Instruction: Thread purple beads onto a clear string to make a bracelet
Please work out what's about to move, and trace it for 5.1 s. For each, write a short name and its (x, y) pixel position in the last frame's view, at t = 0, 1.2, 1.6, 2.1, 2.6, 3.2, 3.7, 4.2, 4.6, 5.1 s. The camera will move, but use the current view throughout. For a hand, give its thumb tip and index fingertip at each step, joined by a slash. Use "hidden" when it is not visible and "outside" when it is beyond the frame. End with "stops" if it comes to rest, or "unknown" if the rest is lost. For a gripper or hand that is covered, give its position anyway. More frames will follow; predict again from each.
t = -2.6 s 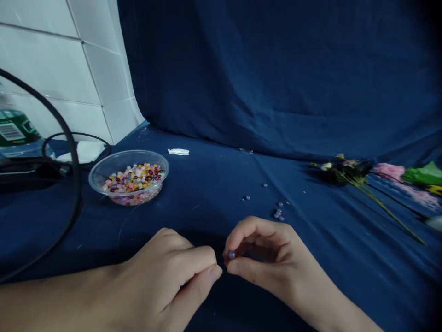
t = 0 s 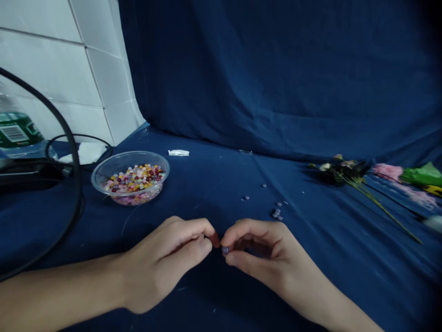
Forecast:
purple bead: (225, 250) (232, 230) (233, 229) (233, 231) (233, 231) (230, 250) (231, 285) (223, 293) (222, 291) (225, 264)
clear string: (215, 247) hidden hidden hidden (191, 250) (207, 244) (203, 209) stops
left hand: (215, 235)/(212, 260) (190, 235)/(196, 240) (190, 254)/(176, 246) (198, 235)/(193, 247) (201, 222)/(199, 237) (206, 229)/(204, 246) (209, 232)/(203, 246) (209, 237)/(207, 254) (211, 239)/(208, 254) (206, 233)/(204, 253)
right hand: (223, 254)/(221, 251) (230, 233)/(228, 234) (231, 231)/(230, 233) (231, 232)/(230, 235) (232, 232)/(229, 235) (227, 253)/(225, 255) (230, 298)/(223, 286) (224, 310)/(213, 293) (222, 307)/(213, 294) (222, 273)/(220, 268)

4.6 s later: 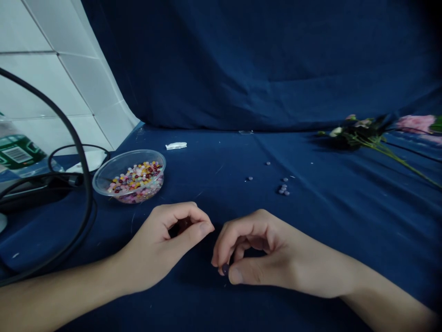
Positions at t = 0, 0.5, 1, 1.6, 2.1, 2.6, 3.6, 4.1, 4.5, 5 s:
purple bead: (225, 268) (227, 244) (229, 239) (227, 239) (228, 234) (229, 235) (230, 236) (230, 235) (234, 232) (232, 232)
clear string: (199, 196) (200, 195) (201, 196) (200, 195) hidden hidden (203, 272) (207, 254) (215, 233) (217, 238)
left hand: (211, 222)/(211, 236) (203, 217)/(205, 236) (199, 227)/(205, 231) (205, 221)/(209, 230) (204, 224)/(211, 240) (207, 238)/(212, 240) (201, 238)/(210, 259) (208, 242)/(206, 259) (207, 234)/(217, 247) (203, 237)/(212, 257)
right hand: (223, 282)/(218, 272) (224, 253)/(224, 248) (225, 246)/(225, 242) (223, 247)/(222, 242) (226, 245)/(224, 239) (227, 245)/(225, 240) (227, 240)/(225, 240) (227, 242)/(225, 239) (233, 237)/(236, 230) (231, 240)/(233, 230)

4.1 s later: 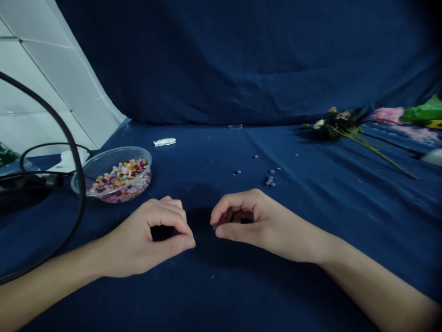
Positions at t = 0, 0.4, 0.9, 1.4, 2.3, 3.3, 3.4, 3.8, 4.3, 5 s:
clear string: (193, 247) (199, 226) (201, 231) (199, 231) (200, 231) (202, 226) (201, 226) (202, 227) (203, 230) (204, 235)
left hand: (194, 236)/(192, 251) (192, 227)/(201, 239) (188, 231)/(197, 249) (186, 229)/(193, 252) (189, 226)/(193, 253) (187, 224)/(188, 251) (187, 223)/(189, 250) (187, 224)/(190, 250) (189, 227)/(187, 254) (192, 230)/(194, 253)
right hand: (212, 234)/(211, 231) (216, 229)/(219, 222) (214, 232)/(216, 222) (213, 234)/(215, 222) (215, 235)/(218, 223) (211, 230)/(215, 220) (209, 230)/(216, 221) (209, 231)/(215, 221) (211, 233)/(214, 222) (210, 237)/(210, 225)

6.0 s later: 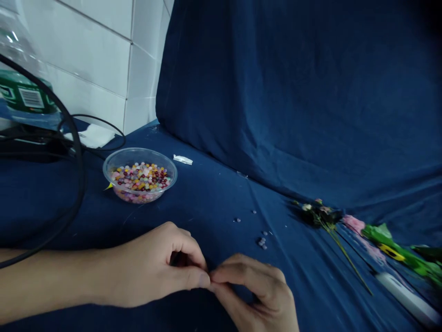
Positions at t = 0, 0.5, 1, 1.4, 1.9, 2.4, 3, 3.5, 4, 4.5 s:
clear string: hidden hidden hidden hidden (234, 245) (226, 286) (205, 268) (206, 268) (207, 268) hidden
left hand: (209, 282)/(203, 290) (190, 298)/(188, 311) (192, 286)/(194, 298) (198, 266)/(201, 271) (198, 267)/(197, 272) (198, 272)/(196, 275) (198, 266)/(202, 270) (198, 264)/(199, 268) (195, 263)/(199, 267) (193, 266)/(193, 271)
right hand: (207, 283)/(207, 288) (323, 223)/(320, 226) (395, 261)/(401, 264) (242, 252)/(237, 237) (280, 232)/(280, 248) (353, 240)/(357, 237) (209, 278)/(205, 280) (231, 256)/(228, 270) (241, 248)/(240, 262) (245, 247)/(243, 259)

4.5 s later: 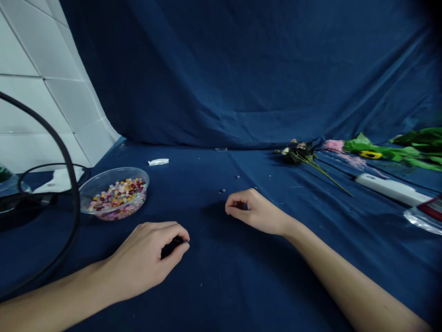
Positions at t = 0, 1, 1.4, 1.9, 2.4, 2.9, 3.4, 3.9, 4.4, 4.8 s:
purple bead: hidden (188, 244) (190, 240) (193, 234) (190, 235) (189, 228) (190, 234) (187, 236) (190, 234) (187, 230)
clear string: hidden hidden (267, 201) (263, 203) (262, 202) (197, 229) hidden hidden hidden hidden
left hand: (185, 242)/(188, 246) (188, 244)/(190, 246) (191, 243)/(187, 256) (189, 239)/(187, 252) (192, 237)/(193, 247) (188, 228)/(191, 235) (189, 232)/(191, 244) (180, 232)/(190, 247) (187, 239)/(192, 242) (187, 224)/(192, 238)
right hand: (227, 209)/(229, 218) (212, 224)/(211, 216) (189, 244)/(189, 242) (192, 238)/(189, 232) (188, 242)/(188, 232) (203, 233)/(204, 241) (196, 238)/(188, 230) (190, 237)/(187, 237) (192, 234)/(189, 235) (195, 232)/(192, 226)

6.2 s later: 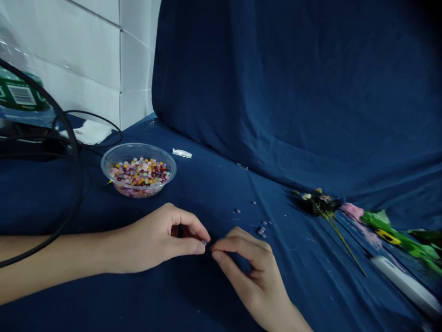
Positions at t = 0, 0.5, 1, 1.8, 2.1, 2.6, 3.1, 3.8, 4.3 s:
clear string: (290, 249) (292, 249) (290, 248) (287, 248) (287, 249) (289, 249) (288, 248) (288, 246) (229, 223)
left hand: (209, 249)/(213, 247) (209, 246)/(213, 245) (208, 248)/(214, 247) (211, 257)/(211, 248) (210, 247)/(207, 251) (206, 236)/(202, 247) (208, 244)/(207, 249) (207, 246)/(204, 252) (205, 233)/(199, 245)
right hand: (217, 250)/(210, 257) (215, 246)/(208, 251) (210, 254)/(210, 248) stops

